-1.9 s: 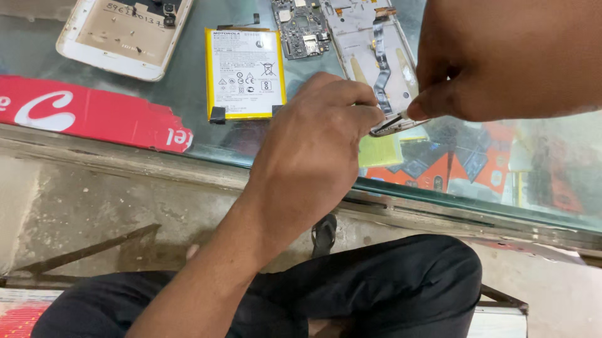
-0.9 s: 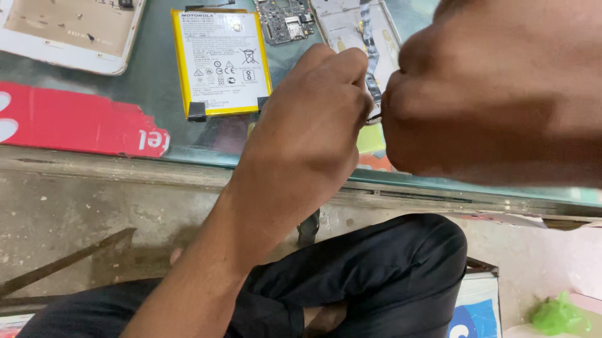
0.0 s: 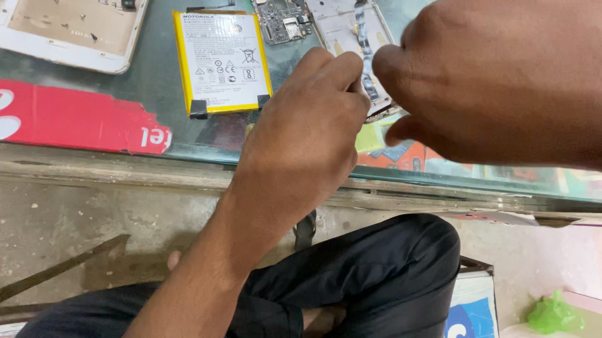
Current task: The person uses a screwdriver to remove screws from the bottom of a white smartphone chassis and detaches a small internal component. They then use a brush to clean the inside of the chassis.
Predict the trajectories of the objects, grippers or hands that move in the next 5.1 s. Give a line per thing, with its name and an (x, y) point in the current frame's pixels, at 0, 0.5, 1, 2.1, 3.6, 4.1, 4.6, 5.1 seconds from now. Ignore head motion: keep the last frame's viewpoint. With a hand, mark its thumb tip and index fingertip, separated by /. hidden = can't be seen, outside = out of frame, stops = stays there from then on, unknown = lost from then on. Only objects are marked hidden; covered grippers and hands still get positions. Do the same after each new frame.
white precision screwdriver: (389, 111) (400, 105) (404, 107) hidden (372, 116) (368, 117) (376, 115) (407, 106)
left hand: (352, 121)/(354, 122) (344, 124)/(354, 119) (347, 122)/(355, 116) (344, 120)/(357, 112) (336, 120)/(354, 106) stops
right hand: (416, 126)/(442, 88) (408, 130)/(447, 91) (413, 124)/(480, 116) (407, 128)/(459, 110) (426, 103)/(426, 98) (407, 115)/(449, 104) (420, 121)/(471, 122) (418, 124)/(461, 115)

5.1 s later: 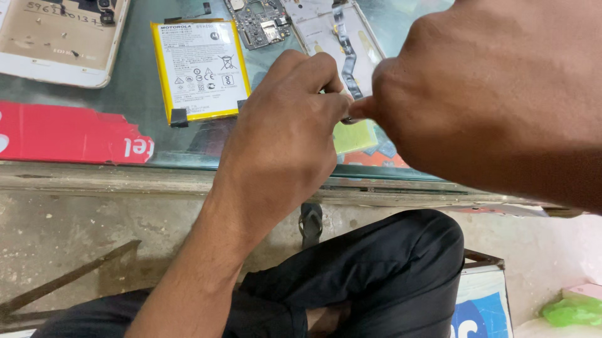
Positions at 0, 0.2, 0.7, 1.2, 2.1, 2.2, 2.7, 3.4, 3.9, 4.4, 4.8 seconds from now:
white precision screwdriver: (397, 101) (410, 97) (444, 85) outside (400, 4) (396, 18) (411, 43) (399, 43) (398, 44) (398, 44) (410, 41)
left hand: (329, 120)/(345, 105) (327, 123)/(346, 106) (323, 121)/(344, 106) (327, 126)/(344, 109) (320, 126)/(334, 108) (316, 126)/(334, 111) (311, 112)/(337, 107) (311, 112)/(337, 106) (309, 112)/(337, 105) (310, 112)/(336, 106) (312, 121)/(335, 110)
right hand: (410, 119)/(453, 108) (418, 114)/(433, 102) (417, 116)/(422, 89) (402, 6)/outside outside/(414, 9) (428, 2)/(427, 36) (408, 48)/(405, 42) (380, 77)/(392, 49) (384, 81)/outside (377, 79)/(380, 45) (388, 69)/(384, 48)

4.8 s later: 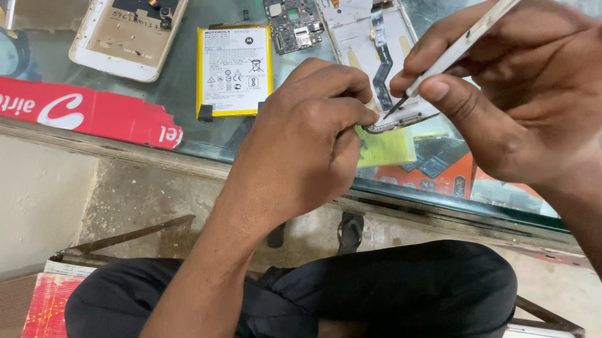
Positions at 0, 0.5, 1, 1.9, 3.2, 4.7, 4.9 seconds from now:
white smartphone chassis: (370, 50) (369, 50) (369, 50) (380, 52) (379, 49) (379, 44) (383, 45)
white precision screwdriver: (454, 52) (443, 57) (459, 52) (501, 5) outside (466, 27) (466, 28)
left hand: (343, 128)/(368, 119) (339, 124)/(369, 117) (354, 126)/(371, 114) (300, 109)/(292, 96) (388, 137)/(386, 110) (378, 129)/(369, 97) (377, 129)/(368, 94)
right hand: (425, 81)/(424, 58) (404, 92)/(414, 64) (427, 80)/(435, 64) (477, 18)/(480, 16) (453, 35)/outside (424, 82)/outside (419, 96)/outside

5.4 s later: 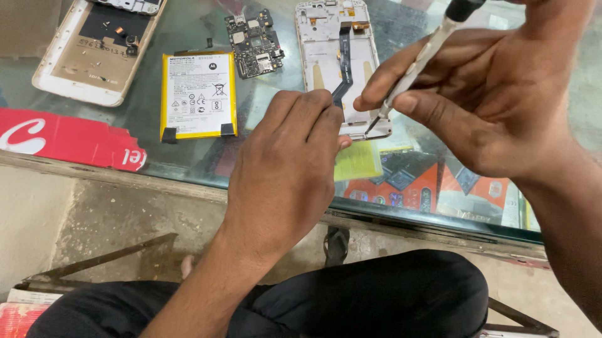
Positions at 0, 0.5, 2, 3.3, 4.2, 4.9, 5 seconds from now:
white precision screwdriver: (422, 58) (417, 53) (401, 138) hidden (389, 136) (397, 131) (402, 131)
left hand: (350, 145)/(336, 113) (344, 148)/(336, 113) (351, 147)/(350, 139) (343, 150)/(344, 130) (343, 150)/(341, 136) (345, 146)/(339, 128) (343, 146)/(340, 127)
right hand: (383, 114)/outside (411, 96)/outside (475, 133)/(487, 118) (455, 108)/(479, 97) (488, 128)/(506, 126) (437, 132)/(440, 112) (428, 156)/(472, 118)

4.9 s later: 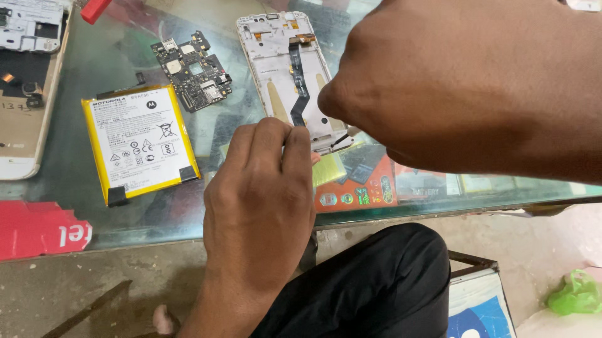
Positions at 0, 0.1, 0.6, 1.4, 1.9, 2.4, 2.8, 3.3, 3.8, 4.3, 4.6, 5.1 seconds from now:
white smartphone chassis: (293, 83) (293, 82) (293, 83) (295, 87) (300, 76) (309, 68) (310, 67) (308, 66) (305, 67) (295, 75) (299, 88) (299, 88)
white precision screwdriver: (353, 131) (358, 130) (358, 132) (375, 145) (421, 158) (411, 188) (403, 187) (389, 179) (381, 167) (366, 141) (354, 139) (345, 147)
left hand: (309, 156)/(300, 140) (307, 156)/(300, 139) (309, 155)/(300, 140) (307, 163)/(298, 149) (313, 163)/(304, 130) (312, 161)/(311, 140) (315, 161)/(310, 146) (314, 164)/(313, 141) (311, 167)/(314, 142) (310, 170)/(311, 149) (319, 162)/(312, 143) (322, 169)/(311, 144)
right hand: (389, 127)/(388, 108) (385, 150)/(416, 109) (406, 143)/(427, 115) (384, 157)/(374, 140) (426, 173)/(412, 143) (408, 195)/(403, 171) (403, 199)/(399, 175) (403, 198)/(404, 179) (401, 181)/(411, 177) (423, 128)/(435, 134) (415, 108)/(427, 100) (413, 117)/(379, 124)

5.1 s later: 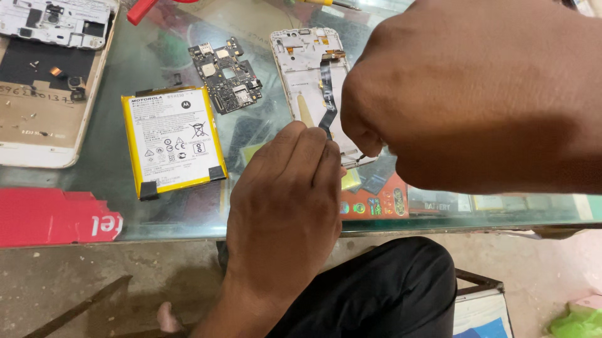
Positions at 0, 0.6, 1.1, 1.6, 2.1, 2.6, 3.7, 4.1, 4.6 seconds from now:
white precision screwdriver: (363, 157) (372, 151) (388, 143) (400, 150) (402, 140) (396, 140) (382, 146) (394, 141) (397, 141)
left hand: (338, 177)/(330, 152) (339, 178)/(332, 154) (337, 164)/(332, 155) (344, 159)/(339, 163) (334, 162)/(336, 160) (339, 156)/(338, 154) (327, 161)/(330, 155) (326, 167)/(333, 153) (324, 167)/(329, 146)
right hand: (434, 133)/(397, 137) (422, 130)/(459, 123) (397, 143)/(453, 144) (438, 142)/(418, 128) (429, 141)/(479, 137) (426, 138)/(462, 125) (439, 130)/(436, 123) (448, 137)/(422, 135) (413, 163)/(386, 116)

